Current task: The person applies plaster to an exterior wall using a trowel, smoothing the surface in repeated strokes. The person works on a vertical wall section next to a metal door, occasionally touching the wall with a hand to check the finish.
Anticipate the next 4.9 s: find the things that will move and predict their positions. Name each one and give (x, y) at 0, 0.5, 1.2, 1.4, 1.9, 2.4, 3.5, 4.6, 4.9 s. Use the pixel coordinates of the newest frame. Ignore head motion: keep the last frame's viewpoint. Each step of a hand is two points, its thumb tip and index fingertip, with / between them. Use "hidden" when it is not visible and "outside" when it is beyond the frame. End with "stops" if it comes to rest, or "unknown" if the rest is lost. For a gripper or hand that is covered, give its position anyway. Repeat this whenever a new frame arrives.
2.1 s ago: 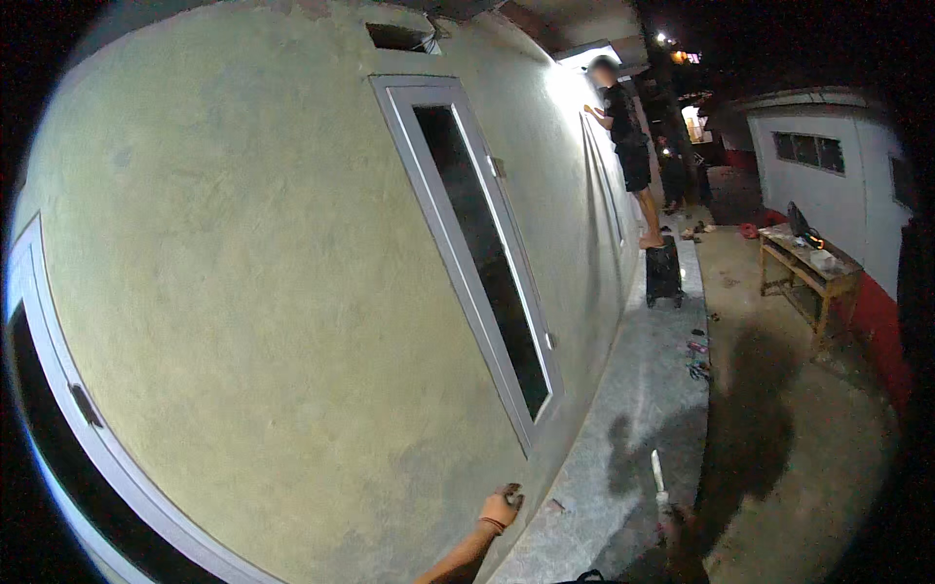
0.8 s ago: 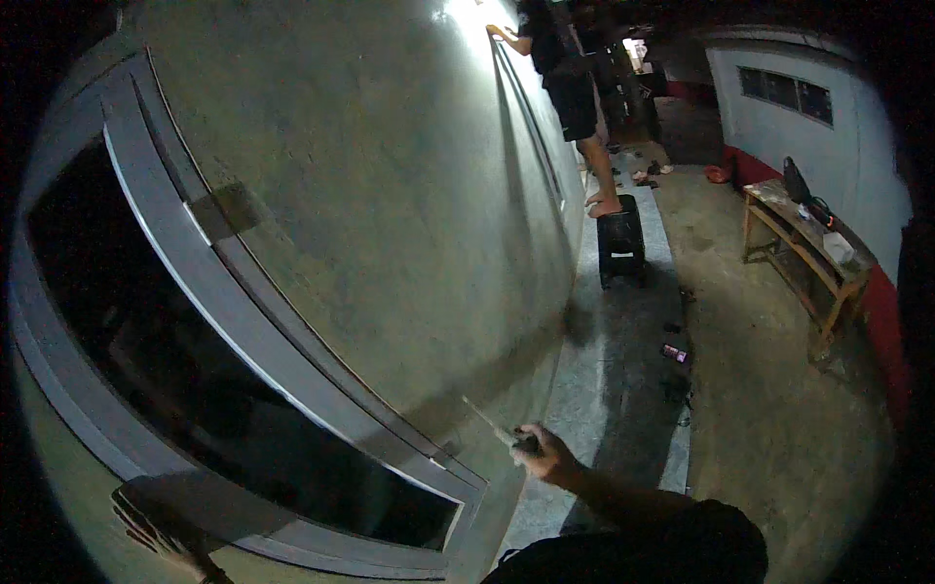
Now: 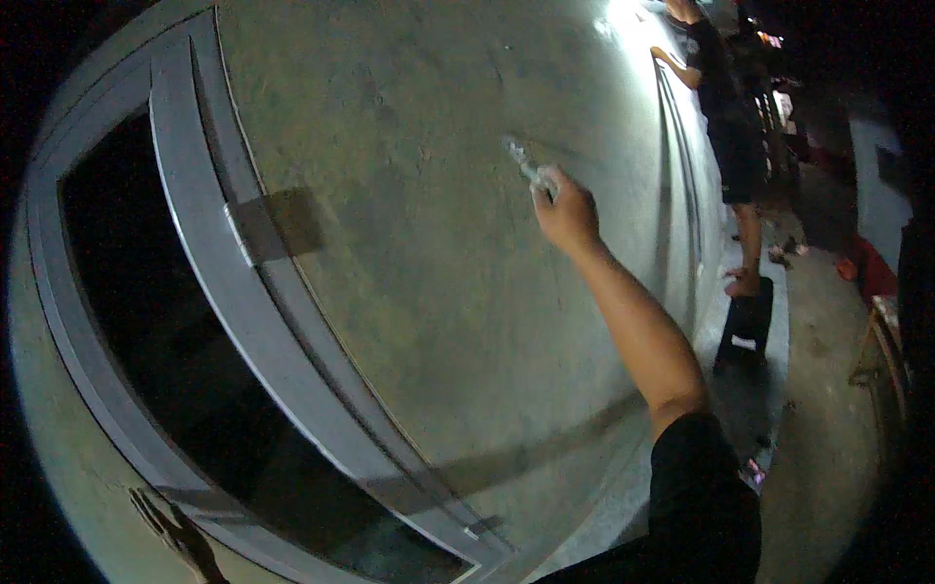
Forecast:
metal putty knife: (527, 166) (521, 70) (489, 270) (486, 273) (543, 317) (513, 248) (578, 331) (386, 551) outside
left hand: (163, 508)/(135, 493) (406, 355)/(389, 311) (407, 342)/(380, 303) (415, 342)/(383, 313) (395, 275)/(365, 239) (379, 221)/(368, 166) (363, 269)/(342, 215) unknown
right hand: (533, 187)/(542, 172) (527, 84)/(533, 73) (515, 297)/(509, 280) (509, 300)/(504, 282) (563, 341)/(563, 328) (536, 275)/(534, 253) (592, 347)/(590, 340) (384, 550)/(374, 548) outside

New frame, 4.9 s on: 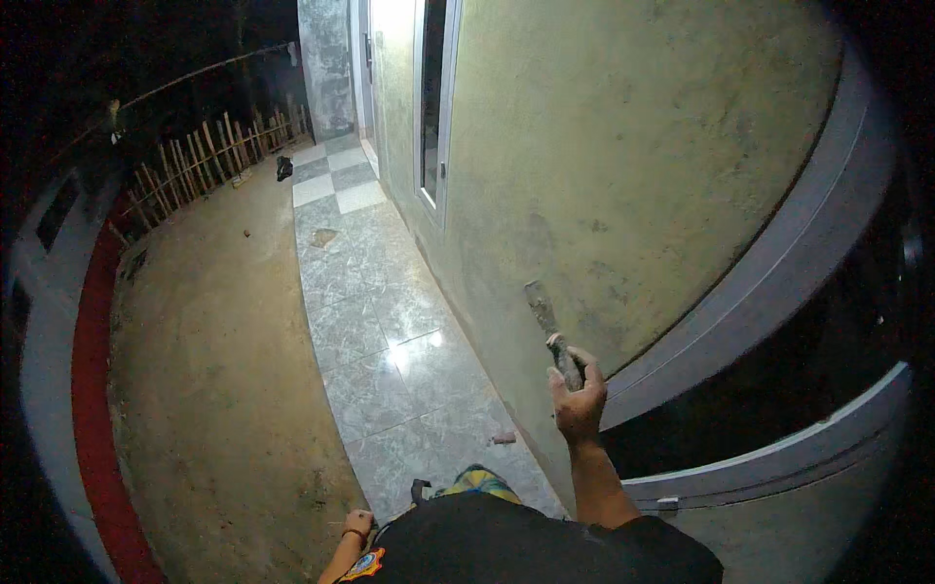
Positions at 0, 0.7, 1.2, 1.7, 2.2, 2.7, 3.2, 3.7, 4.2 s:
metal putty knife: (552, 333) (550, 255) (557, 262) (549, 269) (561, 265) (556, 272) (540, 258) (547, 260) (521, 270)
left hand: (370, 514)/(369, 515) (347, 377)/(344, 383) (349, 307)/(347, 311) (383, 327)/(382, 327) (369, 328)/(365, 330) (373, 323)/(370, 325) (373, 326)/(369, 329) stops
right hand: (553, 373)/(570, 350) (541, 274)/(546, 273) (543, 272)/(546, 270) (537, 278)/(544, 273) (548, 270)/(552, 268) (543, 276)/(541, 276) (527, 262)/(520, 265) (535, 264)/(529, 267) (511, 271)/(503, 278)

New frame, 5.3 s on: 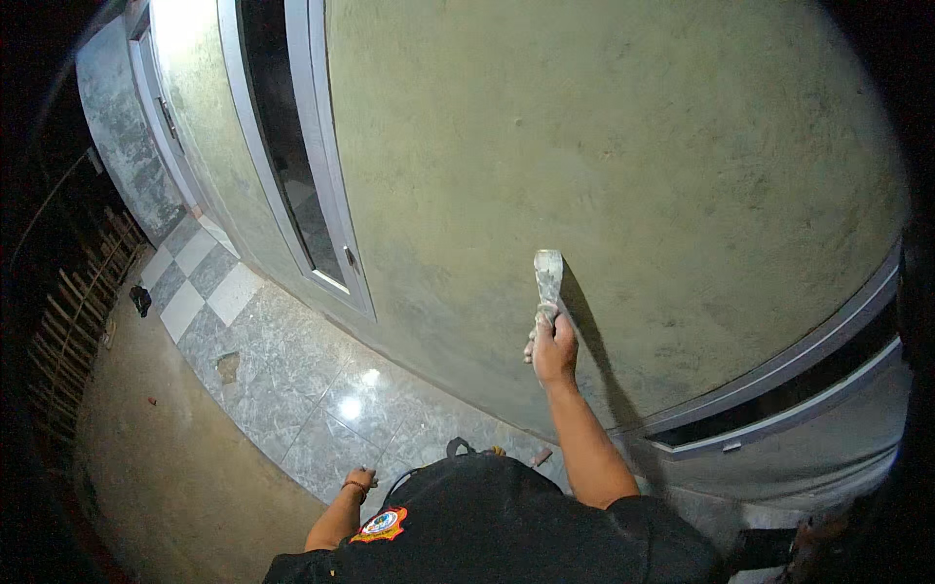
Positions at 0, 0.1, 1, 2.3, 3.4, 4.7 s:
metal putty knife: (548, 299) (547, 286) (536, 311) (546, 279) (570, 235) (589, 220)
left hand: (375, 472)/(371, 476) (378, 468)/(374, 473) (398, 432)/(394, 433) (537, 244)/(549, 260) (558, 190)/(571, 215) (587, 175)/(598, 199)
right hand: (538, 306)/(535, 317) (536, 297)/(533, 308) (537, 331)/(531, 336) (549, 313)/(542, 327) (568, 270)/(551, 283) (591, 270)/(563, 265)

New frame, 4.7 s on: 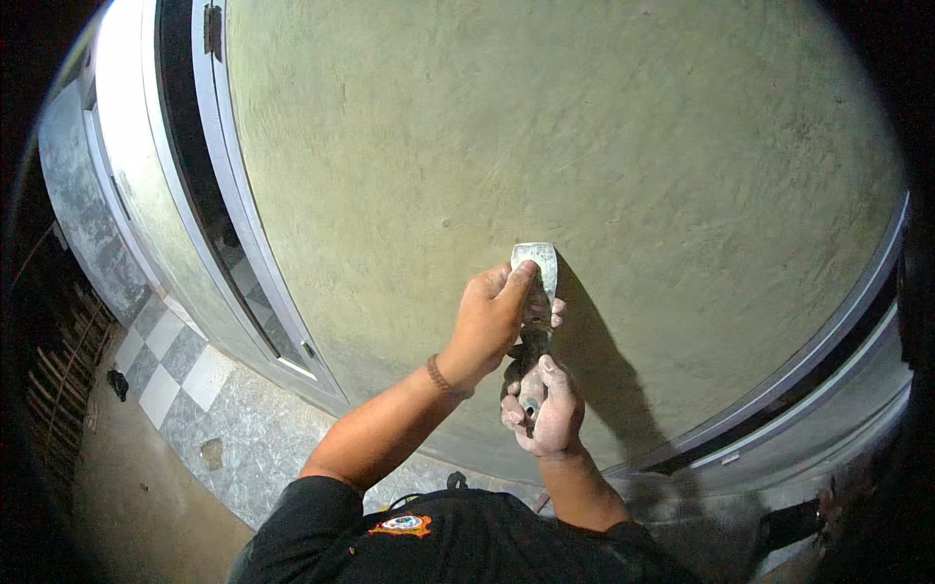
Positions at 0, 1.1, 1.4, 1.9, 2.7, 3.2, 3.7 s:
metal putty knife: (536, 311) (622, 332) (619, 337) (609, 281) outside outside outside
left hand: (528, 265)/(543, 287) (518, 245)/(497, 197) (408, 122)/(349, 76) (363, 173)/(303, 113) (413, 174)/(377, 101) (411, 168)/(380, 99) (419, 138)/(379, 45)
right hand: (545, 362)/(515, 358) (618, 365)/(600, 371) (617, 370)/(596, 355) (606, 342)/(609, 303) (670, 37)/outside (685, 34)/outside (679, 68)/(673, 3)

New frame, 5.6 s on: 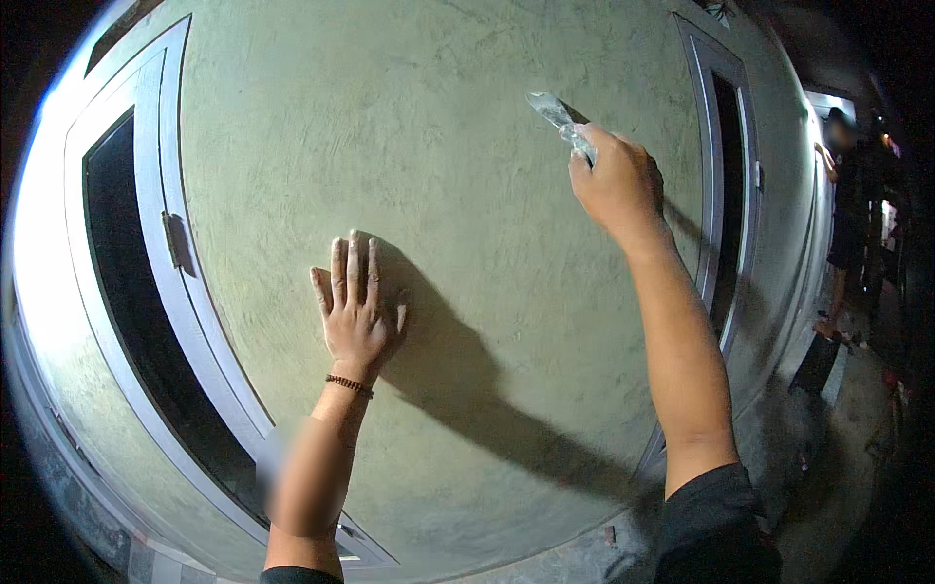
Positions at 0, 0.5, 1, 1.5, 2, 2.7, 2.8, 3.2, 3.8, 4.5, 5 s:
metal putty knife: (565, 128) (573, 140) (578, 127) (578, 131) (573, 121) (569, 123) (567, 154) (566, 166) (633, 172) (665, 142) (685, 113)
left hand: (402, 296)/(370, 240) (400, 293)/(368, 236) (402, 295)/(375, 238) (400, 295)/(369, 236) (400, 293)/(369, 234) (401, 293)/(373, 232) (402, 294)/(374, 232) (400, 294)/(374, 231) (397, 297)/(370, 235) (387, 291)/(366, 234) (374, 294)/(361, 236)
right hand: (581, 173)/(585, 146) (590, 163)/(594, 143) (597, 160)/(599, 145) (594, 164)/(596, 141) (587, 155)/(592, 133) (584, 157)/(587, 140) (584, 186)/(587, 169) (581, 197)/(584, 178) (637, 197)/(644, 180) (668, 156)/(672, 143) (691, 131)/(691, 123)

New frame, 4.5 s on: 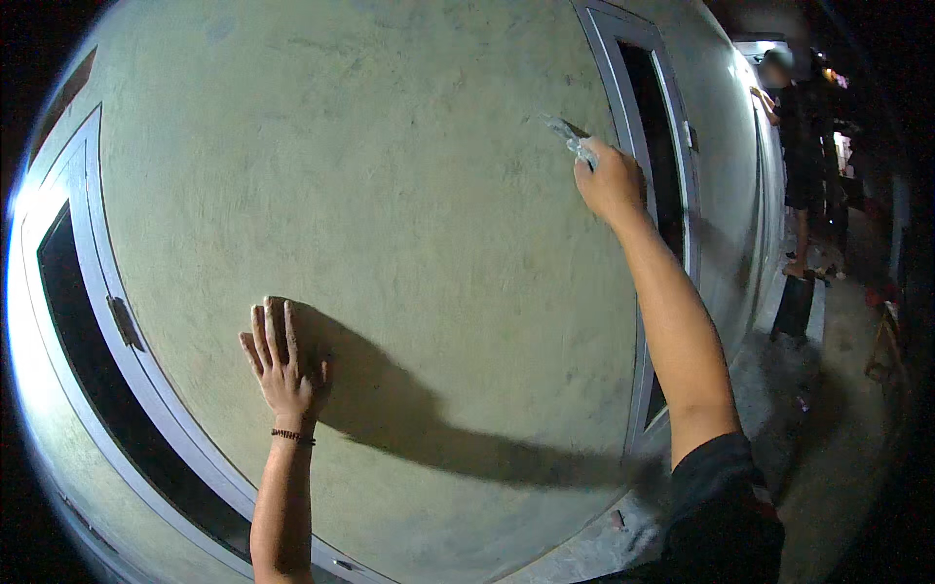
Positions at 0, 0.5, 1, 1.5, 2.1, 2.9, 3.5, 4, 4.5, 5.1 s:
metal putty knife: (574, 143) (596, 106) (592, 125) (399, 263) (263, 275) (292, 368) (276, 350) (199, 309) (181, 299) (176, 272)
left hand: (316, 351)/(283, 304) (305, 356)/(279, 306) (316, 352)/(282, 302) (303, 396)/(264, 355) (311, 410)/(274, 366) (322, 415)/(273, 369) (309, 410)/(282, 367) (315, 411)/(285, 370) (314, 410)/(290, 366) (324, 410)/(291, 366)
right hand: (579, 157)/(583, 142) (604, 124)/(604, 115) (601, 145)/(601, 128) (445, 288)/(427, 257) (290, 301)/(279, 279) (323, 400)/(296, 376) (308, 391)/(286, 364) (227, 337)/(216, 317) (207, 319)/(198, 305) (205, 293)/(196, 275)

